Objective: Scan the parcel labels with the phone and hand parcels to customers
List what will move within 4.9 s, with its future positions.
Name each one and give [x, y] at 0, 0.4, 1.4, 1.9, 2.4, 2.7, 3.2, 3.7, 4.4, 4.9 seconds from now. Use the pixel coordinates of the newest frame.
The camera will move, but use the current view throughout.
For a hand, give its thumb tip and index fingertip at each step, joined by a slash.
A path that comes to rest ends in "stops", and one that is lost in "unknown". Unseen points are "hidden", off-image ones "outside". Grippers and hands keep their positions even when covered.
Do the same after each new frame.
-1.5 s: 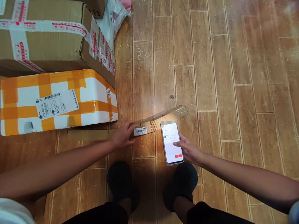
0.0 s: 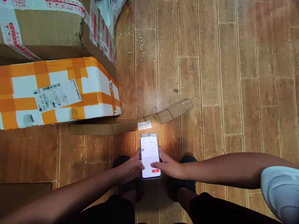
smartphone: [150, 157] [147, 161] [144, 161] stops
left hand: [143, 170]/[150, 149] [139, 174]/[147, 153] [136, 171]/[144, 153] [135, 171]/[143, 152] [135, 172]/[143, 153] [136, 173]/[145, 153] stops
right hand: [152, 166]/[151, 151] [158, 146]/[154, 138] [158, 120]/[154, 114] unknown

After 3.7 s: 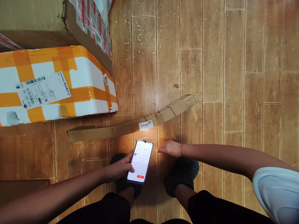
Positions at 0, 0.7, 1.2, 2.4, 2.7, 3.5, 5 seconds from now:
smartphone: [140, 162] [140, 161] [140, 161] [140, 158] [139, 158] [149, 159] [164, 128]
left hand: [133, 173]/[141, 152] [134, 173]/[141, 152] [134, 173]/[142, 152] [135, 173]/[140, 149] [133, 175]/[141, 151] [146, 170]/[150, 147] [141, 125]/[144, 113]
right hand: [160, 152]/[162, 154] [159, 152]/[162, 151] [157, 153]/[162, 151] [159, 150]/[161, 149] [159, 150]/[161, 149] [157, 145]/[142, 149] [163, 110]/[156, 113]

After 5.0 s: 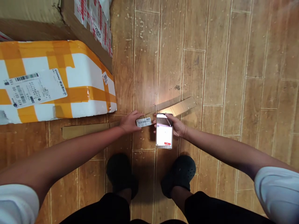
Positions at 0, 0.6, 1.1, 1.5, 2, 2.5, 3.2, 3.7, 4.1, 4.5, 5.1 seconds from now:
smartphone: [164, 131] [154, 118] [151, 104] [156, 95] [157, 95] [157, 95] [157, 95] [157, 95] [157, 95] [155, 94] [157, 99]
long narrow bent cardboard parcel: [132, 125] [131, 125] [130, 125] [130, 124] [130, 121] [128, 125] [125, 124] [125, 124] [125, 124] [124, 122] [127, 125]
right hand: [165, 113]/[157, 117] [149, 129]/[149, 120] [147, 119]/[150, 106] [147, 90]/[153, 86] [147, 123]/[145, 112] [147, 125]/[145, 115] [146, 125]/[144, 114] [147, 125]/[144, 114] [146, 125]/[143, 114] [154, 104]/[162, 91] [155, 111]/[157, 102]

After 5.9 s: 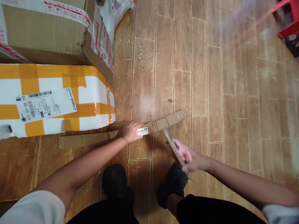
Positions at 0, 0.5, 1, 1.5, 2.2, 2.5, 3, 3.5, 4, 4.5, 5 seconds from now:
smartphone: [175, 149] [157, 154] [156, 161] [156, 168] [157, 168] [157, 168] [157, 168] [158, 168] [160, 162] stops
long narrow bent cardboard parcel: [127, 134] [128, 133] [128, 134] [128, 134] [129, 134] [129, 134] [128, 134] [129, 135] [132, 139] stops
left hand: [141, 134]/[143, 126] [144, 133]/[144, 127] [142, 132]/[144, 127] [144, 134]/[144, 127] [144, 135]/[144, 126] [144, 134]/[144, 126] [144, 135]/[144, 127] [145, 135]/[144, 127] [146, 149]/[149, 152] [148, 154]/[153, 154] [151, 147]/[150, 159]
right hand: [184, 172]/[167, 145] [170, 168]/[156, 144] [166, 186]/[157, 150] [166, 198]/[156, 158] [168, 198]/[157, 158] [168, 199]/[157, 159] [167, 198]/[156, 158] [169, 196]/[159, 160] [169, 160]/[162, 156] [167, 157]/[163, 153] [167, 157]/[160, 153]

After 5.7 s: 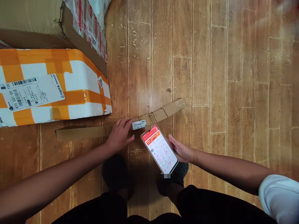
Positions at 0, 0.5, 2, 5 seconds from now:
smartphone: [160, 150] [161, 142] [158, 155] hidden
left hand: [134, 134]/[134, 120] [125, 127]/[127, 115] [121, 128]/[125, 117] unknown
right hand: [166, 134]/[153, 143] [165, 130]/[150, 141] [159, 141]/[148, 157] unknown

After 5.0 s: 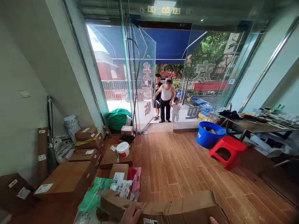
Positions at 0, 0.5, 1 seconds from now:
long narrow bent cardboard parcel: hidden [149, 132] [132, 104]

